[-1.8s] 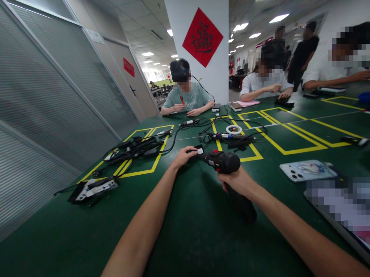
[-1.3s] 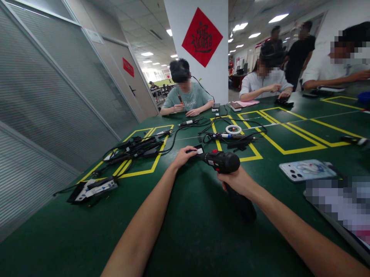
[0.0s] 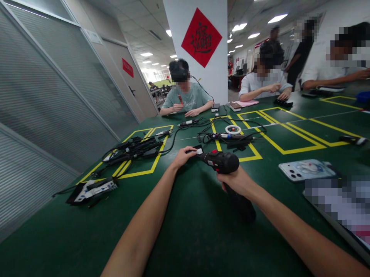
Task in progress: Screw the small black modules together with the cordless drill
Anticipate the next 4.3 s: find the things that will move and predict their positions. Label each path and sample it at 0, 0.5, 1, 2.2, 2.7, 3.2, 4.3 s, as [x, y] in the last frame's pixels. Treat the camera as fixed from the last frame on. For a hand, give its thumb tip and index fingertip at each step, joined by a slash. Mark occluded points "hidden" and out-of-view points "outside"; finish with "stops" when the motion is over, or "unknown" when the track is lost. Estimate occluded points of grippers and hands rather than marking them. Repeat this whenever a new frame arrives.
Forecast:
black and red cordless drill: [228, 168] [228, 168] [227, 168] [202, 206] [212, 213] stops
left hand: [196, 153]/[197, 151] [196, 153]/[197, 151] [196, 153]/[198, 150] [196, 155]/[194, 146] [197, 158]/[199, 150] [202, 158]/[204, 148] [197, 159]/[195, 151]
right hand: [220, 179]/[218, 179] [218, 179]/[218, 178] [219, 179]/[218, 178] [213, 225]/[203, 184] [204, 157]/[203, 151] [197, 153]/[202, 141] [202, 152]/[199, 150]

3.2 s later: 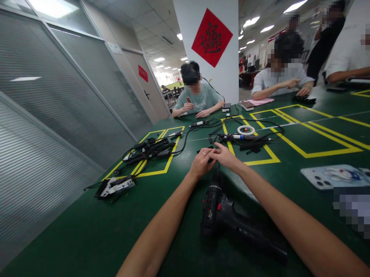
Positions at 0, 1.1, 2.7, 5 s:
small black module: [209, 153] [206, 155] [99, 240] hidden
small silver-white plate: hidden [207, 153] [213, 152] [88, 237]
left hand: [214, 160]/[216, 149] [209, 160]/[207, 152] unknown
right hand: [210, 154]/[214, 142] [214, 153]/[211, 151] [218, 154]/[217, 151] [220, 150]/[216, 147]

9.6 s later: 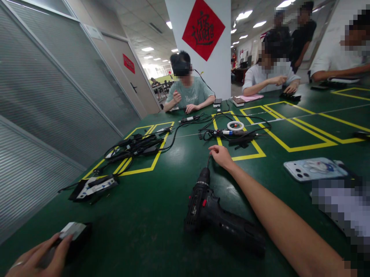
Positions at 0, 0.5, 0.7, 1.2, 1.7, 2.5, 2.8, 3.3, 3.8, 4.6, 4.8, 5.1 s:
black and red cordless drill: [212, 215] [212, 215] [212, 215] [212, 215] [203, 208] [226, 162] [227, 164] [225, 165] [225, 163] [220, 166] stops
small black module: hidden hidden hidden [159, 175] [191, 151] stops
small silver-white plate: hidden hidden hidden [163, 175] [192, 152] [194, 148] [193, 148] stops
right hand: [213, 151]/[208, 150] [213, 151]/[208, 150] [213, 151]/[208, 150] [214, 151]/[209, 149] [200, 209]/[199, 186] [211, 172]/[209, 159] [211, 171]/[211, 172] [211, 175]/[210, 174] stops

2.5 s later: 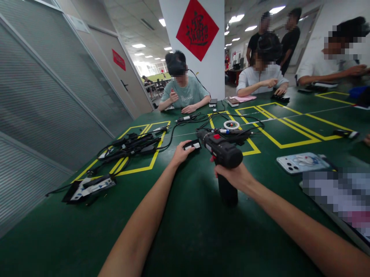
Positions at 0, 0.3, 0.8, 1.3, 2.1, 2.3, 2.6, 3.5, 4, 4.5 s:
black and red cordless drill: [225, 158] [226, 160] [225, 161] [224, 159] [219, 162] stops
right hand: [213, 166]/[211, 155] [213, 166]/[213, 167] [213, 170]/[212, 169] [213, 167]/[212, 167] [210, 169]/[209, 168] [210, 170]/[209, 169] [212, 169]/[211, 168] stops

